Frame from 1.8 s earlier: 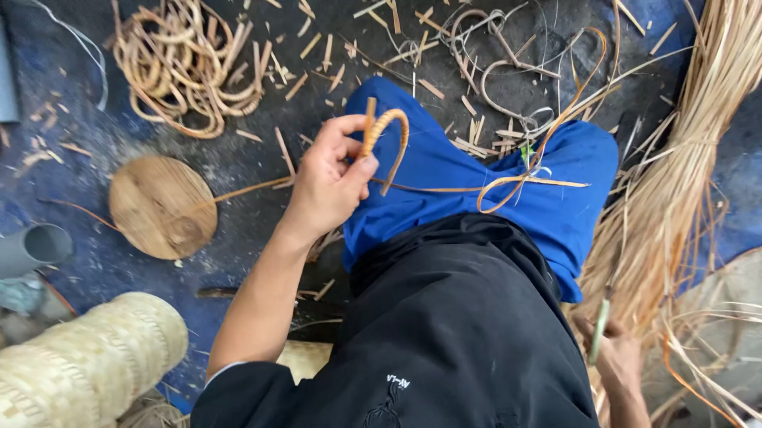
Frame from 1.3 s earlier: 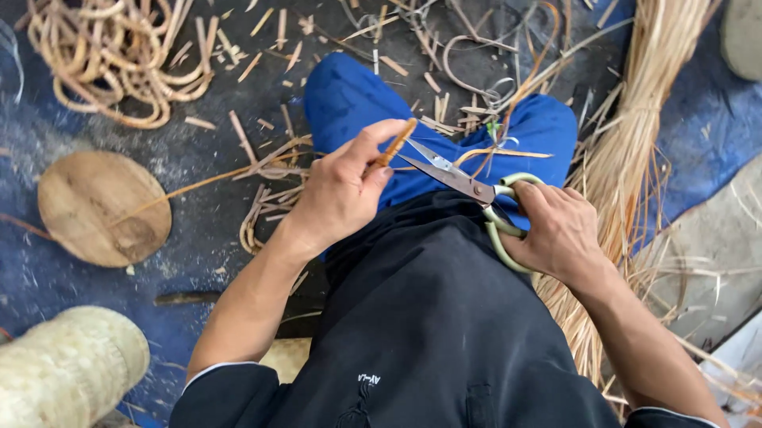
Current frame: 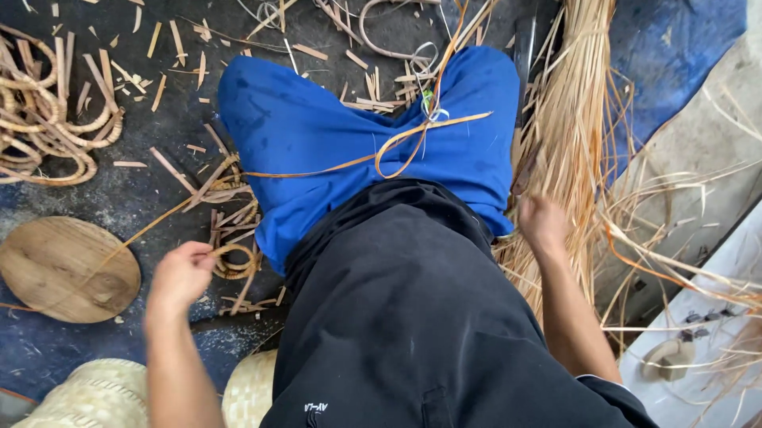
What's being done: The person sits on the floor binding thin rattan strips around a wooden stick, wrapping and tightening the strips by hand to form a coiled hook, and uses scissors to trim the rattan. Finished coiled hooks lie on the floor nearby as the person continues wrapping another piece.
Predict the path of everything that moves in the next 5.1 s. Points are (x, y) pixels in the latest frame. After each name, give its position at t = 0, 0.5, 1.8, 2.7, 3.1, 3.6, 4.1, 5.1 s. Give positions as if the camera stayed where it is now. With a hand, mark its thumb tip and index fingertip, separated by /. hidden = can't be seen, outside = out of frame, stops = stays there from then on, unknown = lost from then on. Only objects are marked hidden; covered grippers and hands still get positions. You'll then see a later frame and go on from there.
rattan-wrapped hook: (235, 258) (246, 243) stops
green-handled scissors: (530, 181) hidden (518, 215) stops
long thin orange rattan strip: (379, 157) (384, 161) (418, 95) (422, 118) (449, 78) (495, 114) (505, 144) (451, 127)
left hand: (209, 259)/(206, 247) (338, 174)/(338, 170) (427, 127)/(417, 108) (435, 145)/(434, 137) (440, 154)/(439, 149) (436, 176)/(447, 172) (424, 146)/(428, 137) (366, 104)/(369, 104)
right hand: (523, 204)/(525, 209) (445, 129)/(446, 114) (449, 168)/(446, 137) (456, 175)/(453, 165) (462, 177)/(459, 164) (512, 79)/(518, 76) (653, 106)/(760, 53) (537, 163)/(548, 151)

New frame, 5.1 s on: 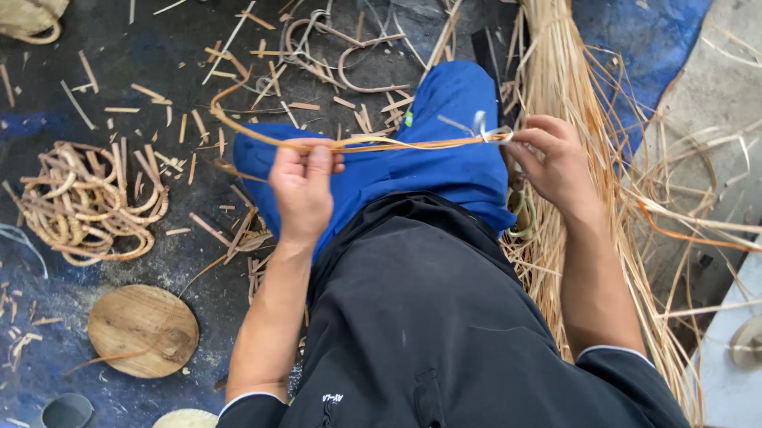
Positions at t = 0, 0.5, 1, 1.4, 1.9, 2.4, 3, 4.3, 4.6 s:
long thin orange rattan strip: (393, 145) (359, 185) (429, 205) (407, 216) (414, 141) (602, 168) (493, 97) (185, 110) (251, 103)
left hand: (324, 146)/(328, 145) (422, 199)/(423, 196) (409, 193)/(388, 145) (359, 163)/(366, 152) (215, 142)/(227, 156) (450, 185)/(435, 136) (487, 161)/(465, 82) (28, 116)/(66, 128) (148, 87)/(166, 94)
right hand: (511, 148)/(517, 135) (406, 147)/(394, 134) (474, 138)/(471, 142) (432, 188)/(435, 195) (591, 128)/(595, 112) (617, 92)/(591, 108) (564, 14)/(533, 56) (739, 132)/(723, 135) (582, 135)/(595, 106)

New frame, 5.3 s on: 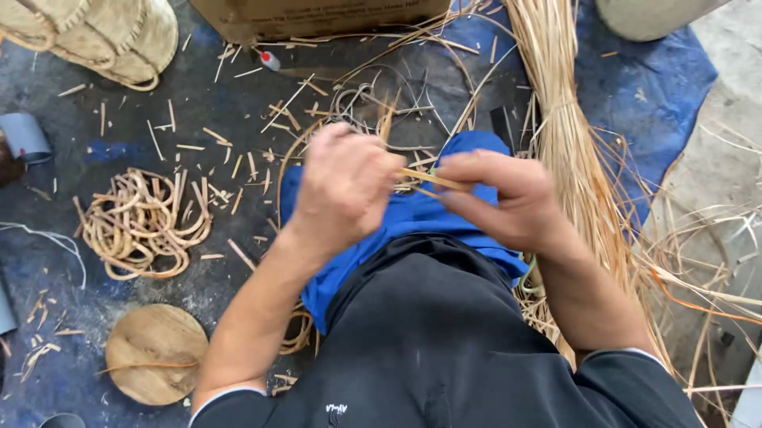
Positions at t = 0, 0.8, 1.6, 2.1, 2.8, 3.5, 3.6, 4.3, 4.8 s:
long thin orange rattan strip: (419, 177) (362, 158) (419, 124) (435, 115) (394, 229) (417, 241) (420, 234) (483, 215) (443, 192)
U-shaped wooden stick: (383, 139) (383, 139) (383, 139) (383, 139) (383, 139) (383, 139) (383, 139) (390, 168) (409, 220)
right hand: (446, 199)/(444, 173) (527, 267)/(507, 249) unknown

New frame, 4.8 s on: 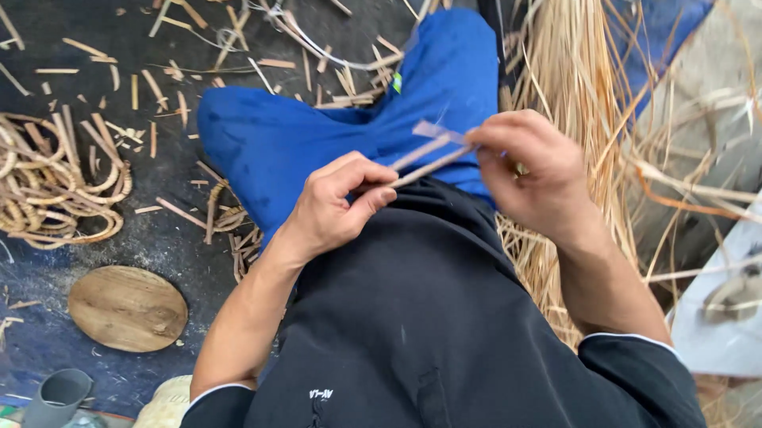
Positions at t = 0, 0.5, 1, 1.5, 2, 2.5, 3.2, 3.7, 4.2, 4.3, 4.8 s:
long thin orange rattan strip: (446, 134) (427, 205) (427, 210) (433, 221) (421, 191) (449, 215) (510, 179) (426, 108) (433, 134) (434, 124) (447, 142)
U-shaped wooden stick: (399, 172) (402, 200) (415, 198) (421, 208) (420, 171) (407, 165) (429, 193) (437, 180) (453, 190) (443, 192) (440, 214)
left hand: (391, 191)/(390, 175) (396, 220)/(400, 190) (407, 220)/(411, 202) (405, 224)/(417, 212) (408, 186)/(403, 183) (398, 170)/(393, 166) (416, 198)/(418, 193) (420, 185)/(424, 182) (434, 197)/(438, 195) (431, 190)/(430, 185) (419, 201)/(422, 199)
right hand: (483, 147)/(473, 131) (463, 212)/(453, 199) (455, 221)/(447, 210) (454, 216)/(437, 220) (429, 204)/(419, 193) (450, 189)/(434, 165) (408, 183)/(409, 187) (453, 220)/(450, 177) (426, 204)/(439, 194) (436, 205)/(445, 192) (481, 226)/(483, 226)

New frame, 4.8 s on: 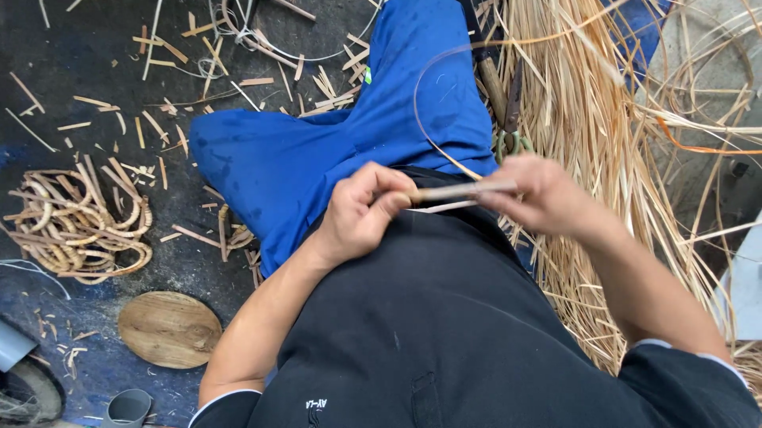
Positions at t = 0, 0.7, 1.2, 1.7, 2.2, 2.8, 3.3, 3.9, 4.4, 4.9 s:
long thin orange rattan strip: (419, 119) (496, 40) (480, 59) (496, 96) (487, 237) (452, 215) (469, 201) (498, 162) (438, 191) (526, 144)
U-shaped wooden stick: (423, 197) (433, 205) (442, 221) (413, 148) (418, 141) (403, 146) (419, 188) (440, 193) (412, 166) (402, 157)
left hand: (400, 188)/(403, 185) (424, 208)/(415, 200) (422, 234)/(431, 238) (406, 159)/(394, 161) (409, 151)/(399, 150) (395, 143)/(386, 147) (410, 173)/(406, 177) (415, 194)/(424, 187) (397, 165)/(401, 164) (399, 158)/(402, 161)
right hand: (478, 198)/(480, 197) (425, 162)/(427, 141) (434, 161)/(437, 150) (438, 172)/(458, 174) (411, 171)/(416, 167) (425, 169)/(422, 149) (417, 173)/(424, 160) (418, 177)/(434, 198) (551, 78)/(552, 75) (410, 202)/(389, 185)

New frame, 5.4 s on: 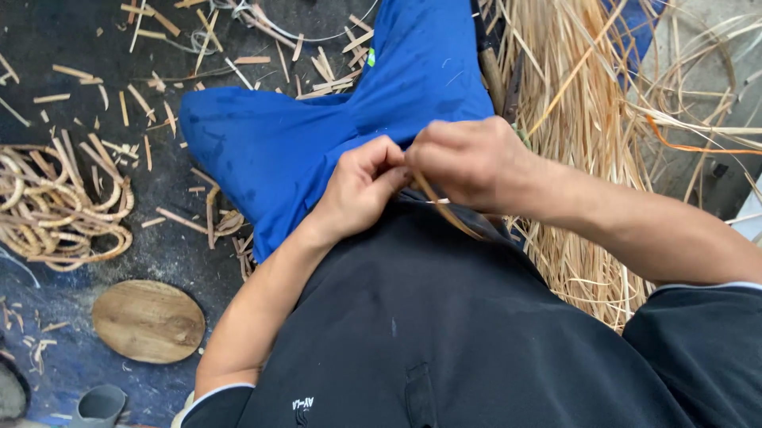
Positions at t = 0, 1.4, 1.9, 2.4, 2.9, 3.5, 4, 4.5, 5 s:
long thin orange rattan strip: (446, 212) (448, 184) (461, 211) (459, 99) (444, 177) (464, 129) (487, 92) (642, 92) (661, 83)
U-shaped wooden stick: (411, 172) (411, 163) (419, 183) (434, 181) (425, 160) (420, 170) (414, 135) (488, 148) (444, 141)
large bundle of rattan strips: (571, 107) (571, 107) (571, 107) (571, 107) (571, 107) (571, 107) (571, 107) (571, 107) outside
left hand: (412, 168)/(409, 173) (395, 165)/(398, 162) (414, 181)/(413, 184) (413, 183)/(417, 170) (407, 161)/(409, 158) (410, 180)/(410, 175) (391, 136)/(398, 122) (464, 152)/(475, 146) (416, 144)/(425, 140)
right hand: (416, 172)/(414, 162) (540, 97)/(541, 96) (412, 165)/(411, 152) (416, 162)/(421, 174) (465, 159)/(470, 144) (405, 138)/(410, 137) (436, 112)/(438, 123) (688, 50)/(677, 71) (542, 44)/outside

